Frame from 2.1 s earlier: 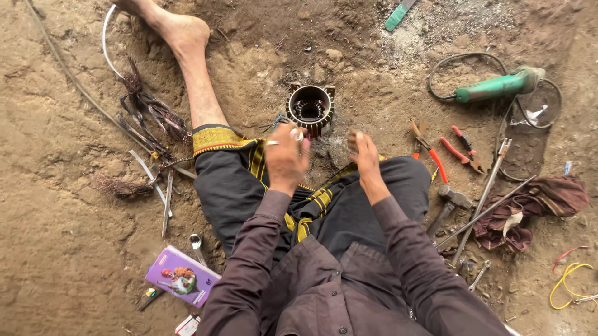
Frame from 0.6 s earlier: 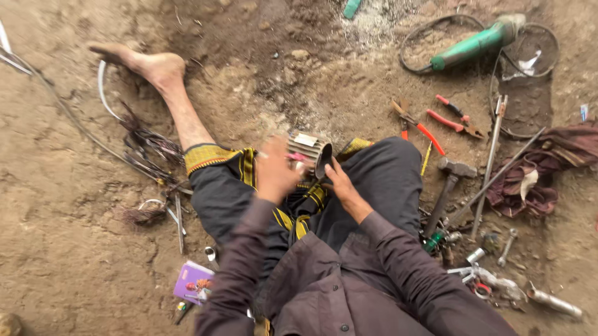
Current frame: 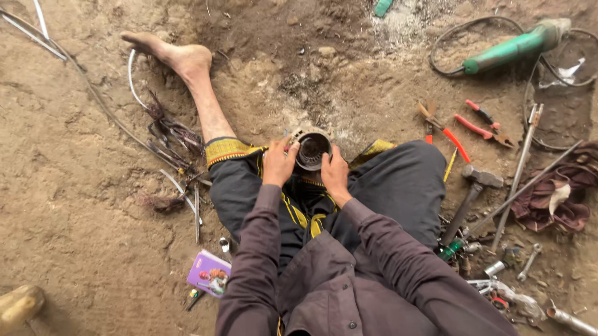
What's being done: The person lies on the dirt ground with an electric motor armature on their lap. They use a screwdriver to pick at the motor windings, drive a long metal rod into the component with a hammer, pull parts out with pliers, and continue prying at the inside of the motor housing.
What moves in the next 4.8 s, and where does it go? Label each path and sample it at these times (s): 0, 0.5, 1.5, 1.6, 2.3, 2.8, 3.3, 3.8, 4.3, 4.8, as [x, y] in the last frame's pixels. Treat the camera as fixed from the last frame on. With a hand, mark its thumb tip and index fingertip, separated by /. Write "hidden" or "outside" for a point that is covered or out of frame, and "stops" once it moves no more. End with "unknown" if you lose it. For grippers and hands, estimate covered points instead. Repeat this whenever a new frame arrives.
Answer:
round finned metal motor housing: [311, 149] [320, 147] [317, 146] [317, 146] [317, 146] [320, 142] [323, 142] [323, 134] stops
screwdriver with green handle and yellow shaft: [448, 172] [448, 172] [448, 172] [448, 172] [477, 180] [365, 172] [366, 163] [355, 168] [367, 167] [365, 163]
left hand: [299, 141]/[291, 131] [329, 163]/[313, 152] [323, 192]/[318, 190] [327, 210]/[319, 205] [323, 193]/[320, 191] [331, 167]/[300, 124] [333, 169]/[310, 121] [336, 158]/[305, 116] stops
right hand: [320, 145]/[330, 132] [314, 123]/[304, 114] [543, 160]/[528, 158] [531, 165]/[517, 166] [464, 191]/[476, 186] [374, 185]/[368, 173] [366, 172]/[368, 162] [356, 177]/[358, 165] [370, 178]/[370, 166] [369, 173]/[369, 163]

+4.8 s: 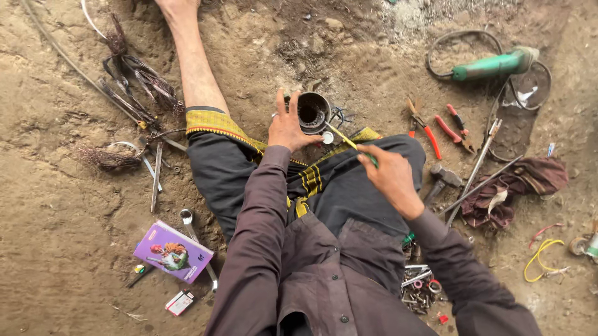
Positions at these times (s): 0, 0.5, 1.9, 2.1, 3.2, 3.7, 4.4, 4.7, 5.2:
round finned metal motor housing: [311, 112] [311, 115] [312, 114] [312, 118] [311, 111] [309, 115] [309, 116] [311, 118] [311, 125]
screwdriver with green handle and yellow shaft: [355, 147] [355, 139] [348, 135] [350, 136] [348, 153] [331, 154] [325, 153] [322, 157] [315, 166]
left hand: [321, 140]/[297, 90] [315, 143]/[298, 92] [316, 141]/[298, 92] [317, 143]/[297, 96] [323, 143]/[293, 91] [317, 145]/[294, 96] [326, 141]/[285, 105] [310, 150]/[304, 95] [308, 150]/[311, 103]
right hand: [360, 158]/[360, 148] [358, 152]/[356, 142] [351, 149]/[349, 136] [355, 151]/[351, 135] [351, 165]/[350, 152] [333, 161]/[334, 150] [334, 170]/[330, 146] [329, 174]/[327, 154] [319, 187]/[320, 166]

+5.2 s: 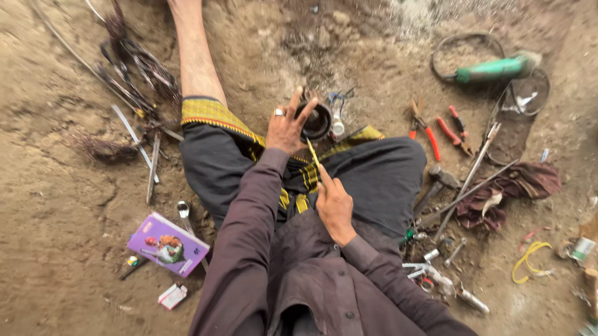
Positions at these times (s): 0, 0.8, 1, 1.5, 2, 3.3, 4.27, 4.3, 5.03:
round finned metal motor housing: [314, 120] [313, 104] [315, 97] [313, 104] [313, 96] [310, 100] [305, 110] stops
screwdriver with green handle and yellow shaft: [317, 162] [326, 146] [334, 133] [332, 148] [332, 135] [358, 131] [364, 128] [366, 126] [361, 117]
left hand: [309, 146]/[315, 98] [316, 134]/[308, 80] [319, 129]/[305, 69] [318, 135]/[306, 77] [319, 128]/[298, 67] [318, 128]/[294, 72] [312, 137]/[289, 86] stops
right hand: [320, 183]/[321, 163] [330, 157]/[331, 146] [336, 141]/[337, 131] [331, 154]/[335, 143] [332, 143]/[335, 134] [361, 139]/[359, 126] [368, 141]/[371, 132] [370, 139]/[371, 128] [365, 122]/[372, 120]

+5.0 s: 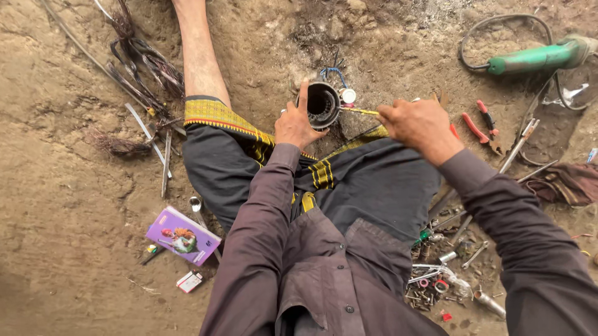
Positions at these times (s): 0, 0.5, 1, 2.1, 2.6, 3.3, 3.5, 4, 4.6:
screwdriver with green handle and yellow shaft: [375, 114] [377, 123] [377, 122] [381, 128] [360, 120] [372, 199] [380, 199] [382, 162] [347, 157]
left hand: [325, 133]/[302, 79] [326, 135]/[303, 80] [325, 136]/[302, 82] [396, 139]/[389, 132] [386, 128]/[374, 125] [380, 207]/[379, 193] [380, 207]/[371, 198] [317, 153]/[310, 143] [307, 135]/[291, 115]
right hand: [378, 120]/[387, 117] [382, 128]/[387, 129] [380, 124]/[394, 129] [533, 126]/[554, 99] [429, 93]/[439, 71] [388, 206]/[387, 191] [406, 204]/[397, 197] [414, 162]/[406, 158] [375, 153]/[366, 148]

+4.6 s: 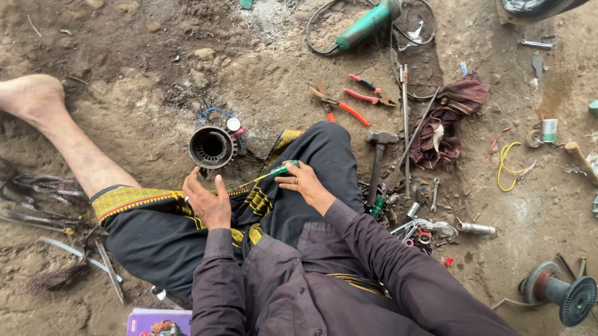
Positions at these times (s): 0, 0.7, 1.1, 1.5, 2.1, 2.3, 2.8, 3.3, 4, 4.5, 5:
round finned metal motor housing: [211, 147] [211, 147] [215, 147] [211, 147] [215, 146] [218, 144] [219, 148] [220, 146] [222, 144] [225, 147] [219, 140]
screwdriver with green handle and yellow shaft: [266, 175] [281, 157] [267, 157] [261, 149] [262, 127] [259, 121] [263, 132] [266, 142] [221, 162] [273, 140] [268, 131]
left hand: [220, 176]/[195, 168] [237, 166]/[182, 137] [245, 168]/[187, 141] [248, 161]/[187, 135] [253, 161]/[195, 128] [250, 161]/[201, 125] [242, 169]/[201, 126] [242, 169]/[204, 125] [243, 165]/[205, 123] [243, 165]/[211, 126] [235, 161]/[205, 115]
right hand: [286, 160]/[278, 159] [304, 158]/[301, 151] [288, 165]/[286, 153] [269, 157]/[269, 137] [270, 138]/[266, 123] [269, 128]/[263, 117] [274, 136]/[267, 125] [269, 151]/[267, 137] [227, 148]/[228, 147] [277, 149]/[284, 136] [267, 132]/[275, 122]

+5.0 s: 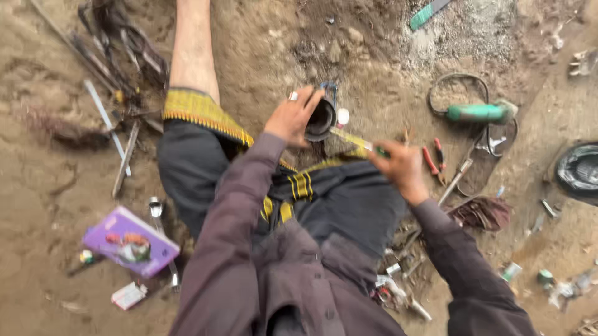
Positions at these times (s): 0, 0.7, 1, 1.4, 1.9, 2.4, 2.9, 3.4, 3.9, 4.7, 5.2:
round finned metal motor housing: [316, 119] [315, 110] [315, 110] [311, 106] [304, 109] [306, 107] [304, 101] [309, 100] [308, 107] [297, 84] [304, 108]
screwdriver with green handle and yellow shaft: [366, 146] [365, 136] [362, 138] [366, 141] [336, 138] [340, 135] [347, 129] [350, 128] [347, 137] [332, 67] [324, 148]
left hand: [307, 143]/[320, 89] [303, 136]/[322, 80] [301, 136]/[323, 81] [312, 141]/[305, 77] [302, 139]/[290, 83] [293, 131]/[298, 76] [297, 132]/[292, 73] [331, 122]/[296, 71] [310, 140]/[308, 78] [308, 120]/[289, 54] [275, 93]/[262, 82]
right hand: [367, 146]/[377, 142] [365, 142]/[381, 145] [363, 143]/[378, 145] [363, 148]/[373, 144] [339, 145]/[352, 147] [342, 139]/[358, 145] [346, 136]/[360, 141] [351, 133]/[371, 134] [351, 148]/[359, 136] [331, 42]/[340, 50] [358, 167]/[340, 175]

